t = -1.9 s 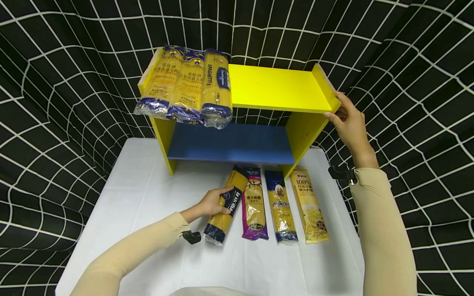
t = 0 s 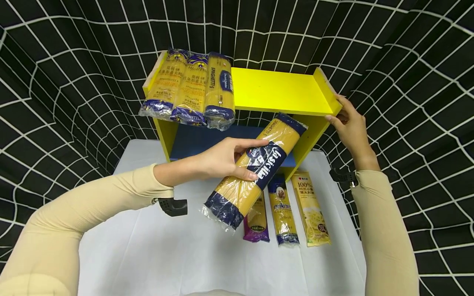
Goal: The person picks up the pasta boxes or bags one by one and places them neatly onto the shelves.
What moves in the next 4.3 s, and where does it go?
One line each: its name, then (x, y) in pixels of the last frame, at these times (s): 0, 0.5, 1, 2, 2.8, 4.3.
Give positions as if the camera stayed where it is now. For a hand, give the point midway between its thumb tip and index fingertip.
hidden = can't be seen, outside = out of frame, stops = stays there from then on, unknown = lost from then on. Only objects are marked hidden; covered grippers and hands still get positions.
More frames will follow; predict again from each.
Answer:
La Sicilia spaghetti bag with navy label: (256, 170) (257, 151) (253, 110) (245, 89) stops
left hand: (267, 160) (268, 138) (264, 95) (252, 76) (244, 83) (271, 120)

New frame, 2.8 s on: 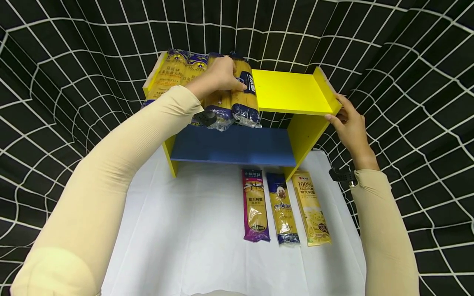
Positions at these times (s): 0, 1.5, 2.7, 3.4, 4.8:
left hand: (244, 83) (270, 120) (258, 188) (255, 195) (260, 198)

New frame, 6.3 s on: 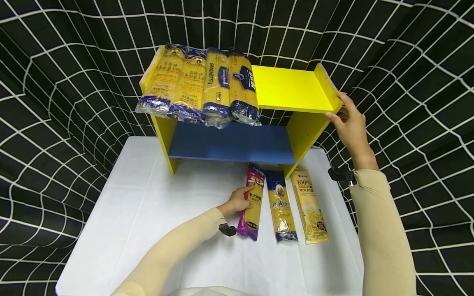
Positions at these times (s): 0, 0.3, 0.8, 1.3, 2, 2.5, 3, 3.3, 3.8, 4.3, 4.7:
pink and purple spaghetti bag: (253, 201) (250, 202) (254, 205) (260, 210) (265, 195) (275, 175) (290, 126) (291, 98) (276, 85) (270, 88) (269, 89)
left hand: (259, 196) (258, 196) (261, 200) (266, 206) (271, 185) (281, 161) (295, 108) (295, 82) (280, 71) (275, 82) (275, 85)

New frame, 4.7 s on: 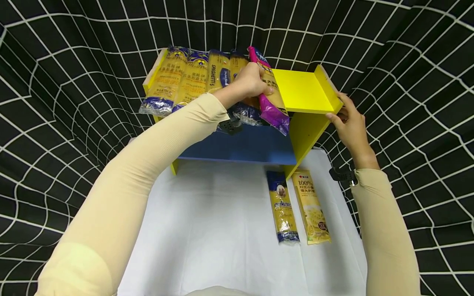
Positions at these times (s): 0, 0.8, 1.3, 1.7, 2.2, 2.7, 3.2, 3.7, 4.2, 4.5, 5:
blue and yellow Ankara spaghetti bag: (283, 206) (283, 206) (283, 206) (283, 206) (283, 206) (283, 206) (284, 199) (289, 197) (291, 195) (291, 195) (283, 195)
left hand: (275, 86) (272, 84) (307, 110) (306, 191) (280, 203) (280, 208) (283, 207) (289, 205) (292, 208) (291, 208) (283, 203)

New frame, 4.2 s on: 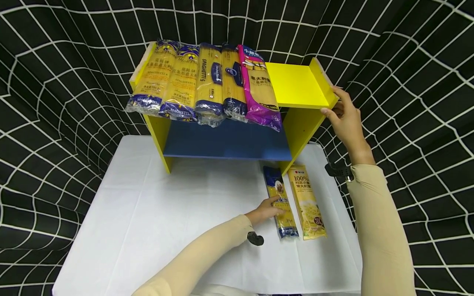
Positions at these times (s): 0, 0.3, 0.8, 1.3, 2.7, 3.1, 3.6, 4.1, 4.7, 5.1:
blue and yellow Ankara spaghetti bag: (281, 202) (280, 203) (272, 201) (268, 202) (269, 212) (267, 216) (262, 223) (260, 240) (270, 217) (283, 179)
left hand: (288, 204) (287, 205) (279, 200) (275, 200) (273, 204) (274, 203) (275, 195) (277, 184) (283, 167) (293, 150)

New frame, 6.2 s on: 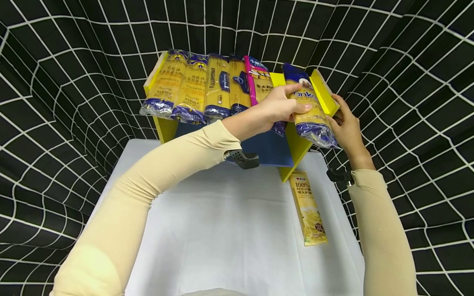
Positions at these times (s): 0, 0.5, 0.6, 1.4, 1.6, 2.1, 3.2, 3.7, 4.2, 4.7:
blue and yellow Ankara spaghetti bag: (308, 105) (299, 90) (297, 89) (290, 93) stops
left hand: (311, 94) (303, 79) (302, 79) (297, 85) (298, 87) (296, 91) (315, 100) (321, 173) (292, 199) (297, 207)

